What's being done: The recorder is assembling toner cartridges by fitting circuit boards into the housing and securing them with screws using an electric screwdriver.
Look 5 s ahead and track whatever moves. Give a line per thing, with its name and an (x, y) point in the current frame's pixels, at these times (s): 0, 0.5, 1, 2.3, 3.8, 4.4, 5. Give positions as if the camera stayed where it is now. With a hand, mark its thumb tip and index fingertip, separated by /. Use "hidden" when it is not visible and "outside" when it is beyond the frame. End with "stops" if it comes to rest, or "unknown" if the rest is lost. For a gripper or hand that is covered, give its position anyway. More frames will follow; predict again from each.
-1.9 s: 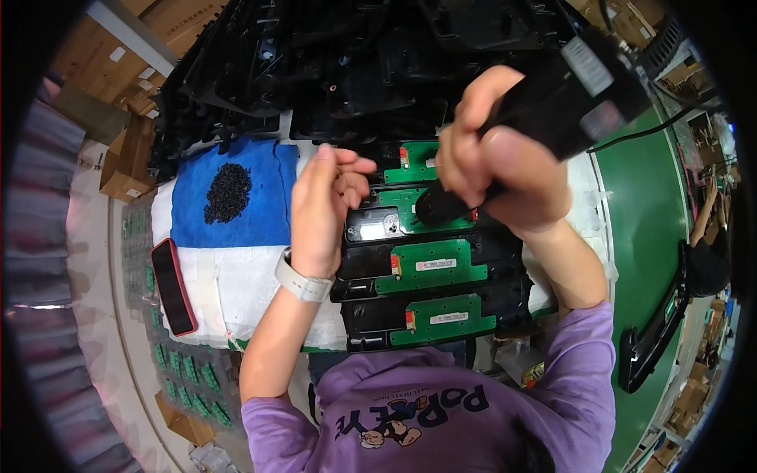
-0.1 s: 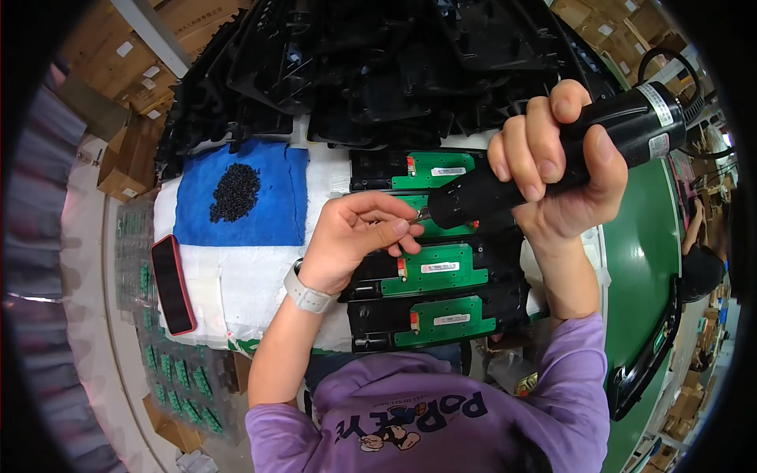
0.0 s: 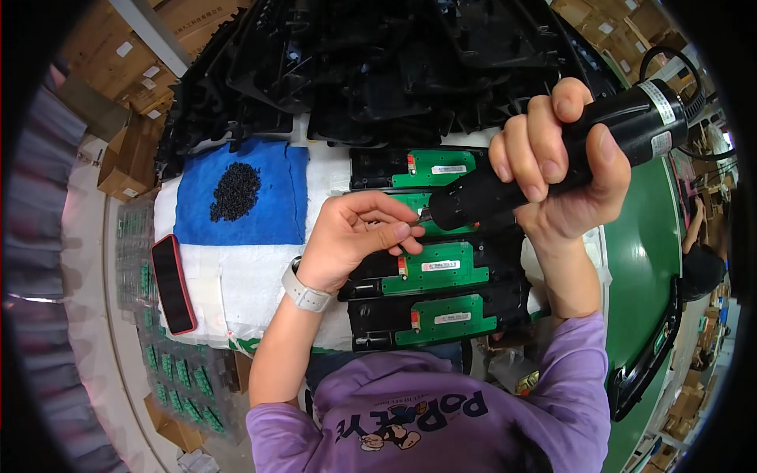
black electric screwdriver: (562, 155) (548, 152) hidden (537, 119) (548, 146) (560, 141) (545, 140)
left hand: (404, 227)/(412, 215) (406, 236)/(409, 224) (397, 215)/(406, 208) (350, 179)/(367, 187) (410, 234)/(411, 219) (352, 187)/(359, 172) (358, 184)/(370, 175)
right hand: (604, 126)/(572, 101) (578, 112)/(547, 99) unknown

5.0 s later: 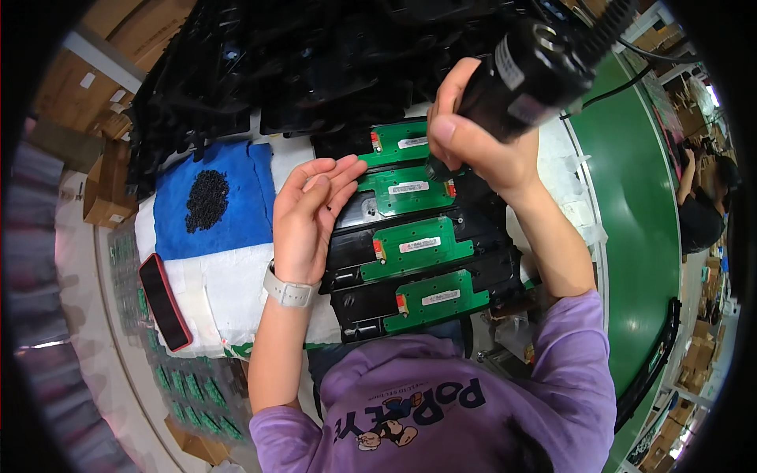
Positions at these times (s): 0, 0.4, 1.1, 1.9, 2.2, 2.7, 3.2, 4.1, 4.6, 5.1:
black electric screwdriver: (511, 95) (473, 156) (533, 144) (533, 147) (547, 119) (516, 120) (536, 131) (554, 146) (551, 143) (557, 110)
left hand: (322, 172)/(334, 160) (317, 169)/(330, 158) (389, 219)/(393, 212) (394, 234)/(391, 224) (353, 187)/(355, 189) (330, 186)/(331, 168) (339, 181)/(356, 173) (385, 209)/(386, 204) (394, 225)/(394, 207) (209, 204)/(197, 196)
right hand: (432, 122)/(448, 112) (441, 192)/(424, 155) (586, 116)/(553, 85) (563, 126)/(522, 100) (521, 111)/(500, 89) (431, 153)/(448, 140) (465, 156)/(470, 134) (598, 115)/(577, 90) (587, 113)/(561, 90) (486, 127)/(485, 124)

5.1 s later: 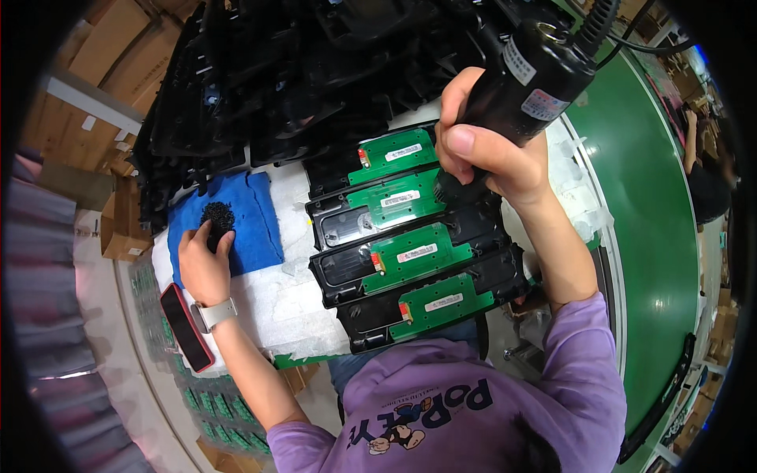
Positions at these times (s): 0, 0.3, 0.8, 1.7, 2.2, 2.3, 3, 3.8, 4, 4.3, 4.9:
black electric screwdriver: (518, 101) (517, 106) (503, 106) (537, 152) (521, 122) (537, 89) (509, 73) (548, 142) (531, 144) (518, 145) (387, 93)
left hand: (219, 233)/(207, 227) (210, 225)/(206, 224) (221, 215)/(224, 215) (381, 234)/(384, 227) (365, 215)/(373, 211) (327, 204)/(338, 205) (331, 209)/(336, 206) (365, 223)/(371, 218) (379, 236)/(386, 228) (379, 238)/(384, 230) (325, 222)/(322, 217)
right hand: (446, 132)/(449, 129) (443, 146)/(452, 127) (427, 156)/(442, 139) (584, 170)/(540, 118) (534, 84)/(496, 75) (495, 89)/(478, 76) (448, 95)/(458, 91) (584, 125)/(553, 97) (570, 122)/(535, 93) (546, 125)/(514, 106) (324, 131)/(325, 110)

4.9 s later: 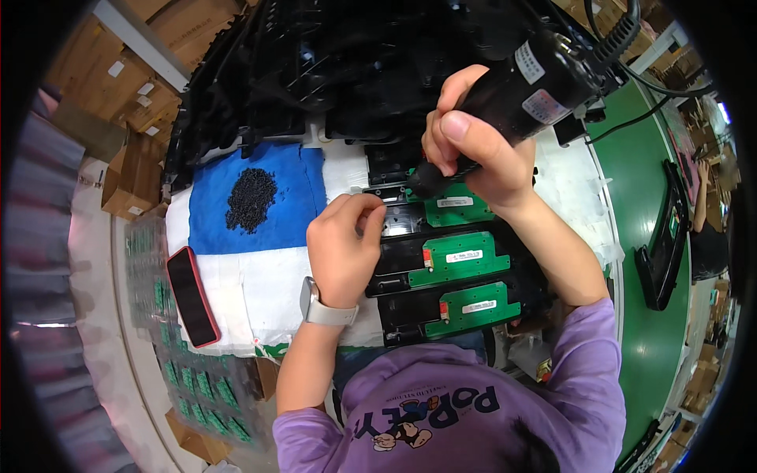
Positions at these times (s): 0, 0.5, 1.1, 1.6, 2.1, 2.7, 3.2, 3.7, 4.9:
black electric screwdriver: (509, 106) (458, 95) (472, 127) (514, 142) (637, 188) (630, 211) (623, 224) (611, 219) (597, 183)
left hand: (381, 210)/(378, 205) (387, 220)/(386, 218) (376, 215)/(377, 213) (397, 219)/(389, 205) (393, 219)/(390, 224) (400, 244)/(394, 238) (453, 286)/(449, 231) (451, 295)/(459, 266) (397, 207)/(387, 172)
right hand: (448, 121)/(441, 102) (391, 129)/(406, 123) (398, 169)/(406, 142) (450, 156)/(452, 131) (581, 172)/(567, 145) (585, 181)/(565, 153) (608, 201)/(584, 170) (569, 222)/(564, 192) (580, 202)/(594, 189)

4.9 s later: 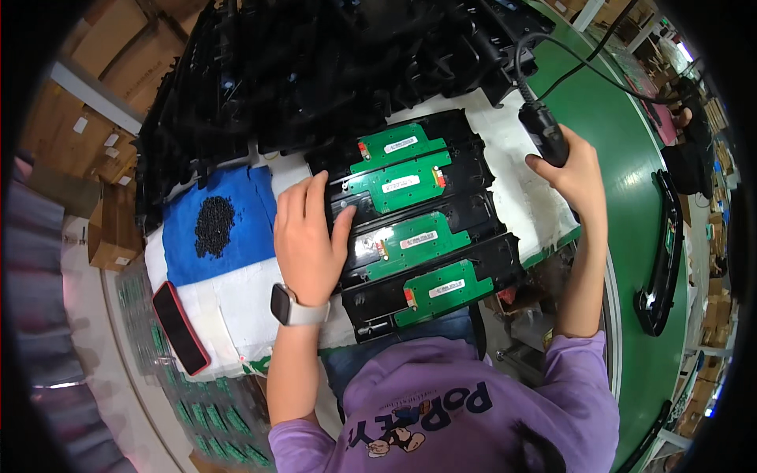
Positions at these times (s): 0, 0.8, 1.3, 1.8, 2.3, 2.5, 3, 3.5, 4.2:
black electric screwdriver: (546, 137) (561, 164) (588, 146) (578, 152) (567, 159) (567, 159) (567, 159) (567, 159) (561, 151)
long black plastic housing part: (488, 59) (488, 59) (488, 59) (487, 30) (468, 5) (462, 1) (459, 38) stops
left hand: (343, 206)/(325, 175) (323, 182)/(319, 175) (380, 171)/(382, 149) (499, 117)/(515, 75) (482, 84)/(487, 32) (480, 79)/(486, 29) (463, 117)/(478, 74) (269, 259)/(267, 249) (199, 237)/(197, 235)
right hand: (534, 161)/(548, 146) (551, 175)/(566, 154) (572, 155)/(593, 144) (558, 79)/(570, 59) (512, 3)/(514, 2) outside (517, 17)/(549, 17) (467, 301)/(459, 245) (558, 161)/(578, 153)

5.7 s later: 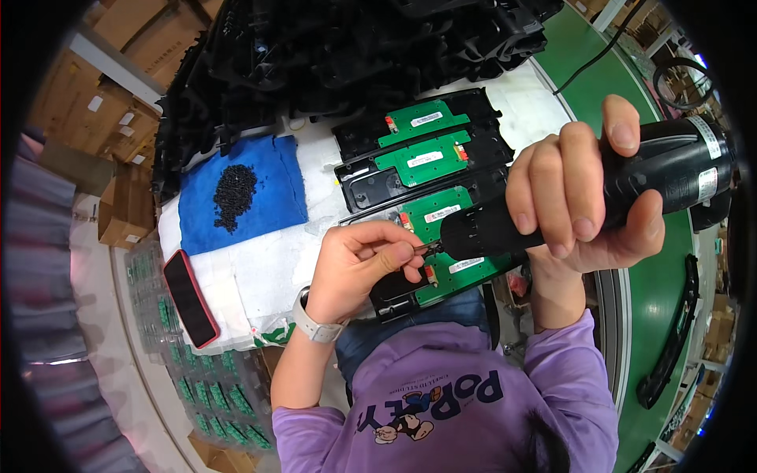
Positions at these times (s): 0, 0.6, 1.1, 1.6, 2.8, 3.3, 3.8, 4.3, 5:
black electric screwdriver: (591, 189) (562, 137) (527, 119) (499, 124) (518, 139) (499, 121) (461, 111) (450, 121) (511, 147)
left hand: (412, 245)/(414, 243) (398, 224)/(397, 217) (392, 216)/(398, 208) (375, 205)/(383, 194) (393, 228)/(391, 216) (378, 210)/(385, 207) (388, 217)/(394, 216) (392, 220)/(395, 211) (400, 239)/(398, 221)
right hand: (660, 218)/(628, 134) (565, 121)/(533, 90) (462, 138)/(468, 112) (420, 165)/(435, 138) (522, 100)/(503, 84) (430, 137)/(431, 107) (384, 156)/(403, 134) (374, 179)/(383, 148) (539, 105)/(507, 81)

